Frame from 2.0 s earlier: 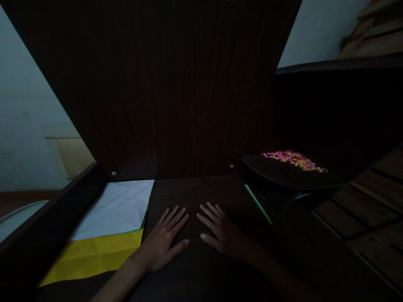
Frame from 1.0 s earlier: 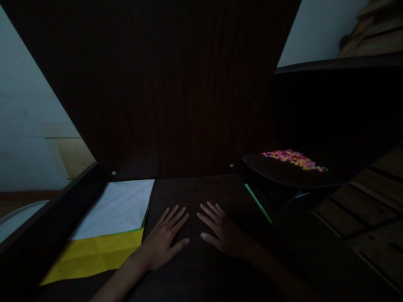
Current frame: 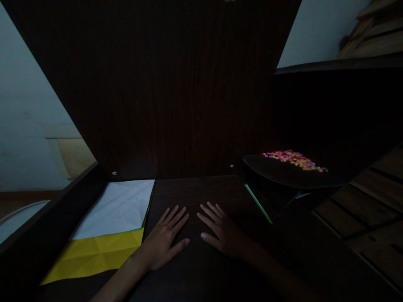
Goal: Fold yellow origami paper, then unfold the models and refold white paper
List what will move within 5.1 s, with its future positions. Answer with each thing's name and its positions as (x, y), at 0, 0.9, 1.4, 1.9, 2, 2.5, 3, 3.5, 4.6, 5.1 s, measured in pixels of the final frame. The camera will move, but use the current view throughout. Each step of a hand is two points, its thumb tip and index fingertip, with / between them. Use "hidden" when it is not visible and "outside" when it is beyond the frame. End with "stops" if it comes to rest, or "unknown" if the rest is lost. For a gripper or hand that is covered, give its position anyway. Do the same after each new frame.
white origami paper: (118, 207) (118, 207) (118, 207) (118, 207) (118, 207) (118, 207) (117, 206) (116, 206) (154, 201) (187, 213)
left hand: (187, 242)/(192, 216) (171, 217)/(173, 195) (145, 207)/(147, 194) (148, 209)/(139, 194) (149, 208)/(138, 195) (148, 207)/(137, 194) (147, 206)/(137, 195) (143, 205)/(139, 200) (171, 222)/(172, 221) (195, 251)/(198, 243)

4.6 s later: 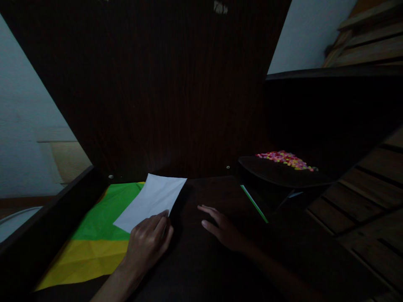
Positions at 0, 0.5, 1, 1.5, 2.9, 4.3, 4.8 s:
white origami paper: (152, 203) (184, 214) (190, 217) (191, 215) (194, 216) (197, 218) (197, 216)
left hand: (169, 223)/(170, 223) (192, 251)/(195, 244) (150, 214)/(145, 209) (153, 214)/(149, 203) (172, 227)/(176, 215) (177, 249)/(183, 218) (177, 247)/(186, 223)
right hand: (202, 223)/(198, 207) (209, 211)/(210, 201) (217, 207)/(217, 198) (219, 208)/(215, 198) (219, 207)/(217, 199) (215, 212)/(214, 198) (217, 207)/(221, 189)

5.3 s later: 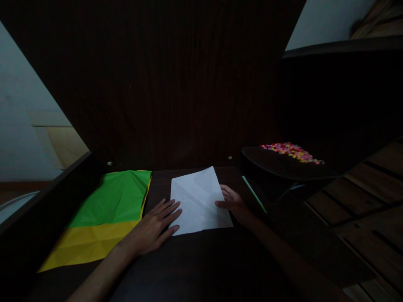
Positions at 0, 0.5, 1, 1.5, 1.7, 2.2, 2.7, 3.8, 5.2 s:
white origami paper: (198, 202) (195, 205) (190, 209) (188, 210) (188, 210) (188, 212) (188, 211) (189, 217) (191, 218)
left hand: (176, 229)/(186, 212) (176, 230)/(186, 211) (179, 228)/(168, 190) (181, 248)/(171, 192) (181, 233)/(177, 194) (181, 229)/(191, 211) (182, 234)/(188, 214) (192, 240)/(190, 219) (189, 236)/(191, 209)
right hand: (215, 203)/(214, 188) (212, 217)/(207, 196) (207, 228)/(201, 200) (204, 239)/(196, 206) (204, 240)/(196, 205) (203, 239)/(193, 212) (203, 228)/(193, 212) (198, 222)/(189, 208) unknown

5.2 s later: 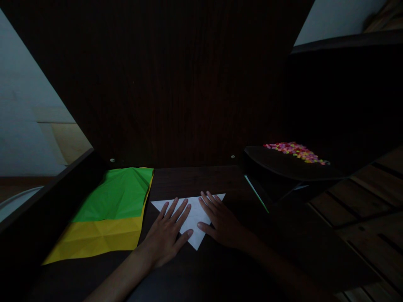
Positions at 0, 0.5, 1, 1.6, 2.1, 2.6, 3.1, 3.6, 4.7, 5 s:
white origami paper: (193, 216) (193, 215) (193, 216) (194, 215) (196, 213) (198, 210) (192, 206) (189, 209) (187, 213) (188, 215)
left hand: (190, 234)/(193, 207) (188, 231)/(189, 205) (187, 230)/(188, 204) (181, 224)/(182, 201) (180, 221)/(188, 204) (185, 227)/(191, 211) (181, 220)/(185, 205) (181, 216)/(179, 195) (182, 208)/(180, 199) (181, 207)/(176, 192)

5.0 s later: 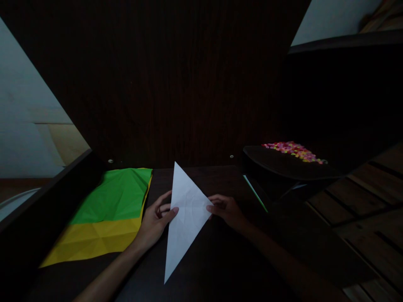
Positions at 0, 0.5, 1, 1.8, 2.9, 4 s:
white origami paper: (186, 216) (187, 223) (188, 224) (195, 225) (201, 246) (198, 227)
left hand: (180, 208)/(174, 193) (176, 210)/(177, 211) (181, 214)/(181, 207) (184, 215)/(184, 204) (193, 239)/(191, 243) (189, 222)/(189, 226)
right hand: (206, 208)/(205, 203) (211, 201)/(208, 200) (211, 200)/(210, 196) (202, 210)/(201, 213) (210, 199)/(212, 204) (201, 219)/(200, 213)

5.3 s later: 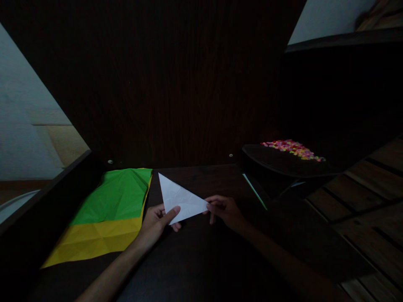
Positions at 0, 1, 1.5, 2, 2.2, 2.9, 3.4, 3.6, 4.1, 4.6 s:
white origami paper: (179, 201) (194, 222) (196, 219) (200, 214) (201, 214) (204, 218) (200, 219) (205, 232) (205, 232) (192, 209)
left hand: (182, 207)/(180, 218) (191, 227)/(186, 236) (190, 224)/(191, 219) (182, 216)/(187, 205) (179, 216)/(185, 205) (179, 213)/(183, 212) (183, 216)/(185, 209) (189, 221)/(191, 218) (194, 226)/(194, 230) (185, 212)/(183, 214)
right hand: (206, 206)/(202, 203) (203, 219)/(202, 217) (204, 215)/(201, 206) (207, 210)/(205, 205) (207, 209)/(207, 207) (210, 208)/(207, 207) (205, 218)/(199, 205) (204, 225)/(195, 209) (201, 229)/(196, 205) (202, 217)/(203, 197)

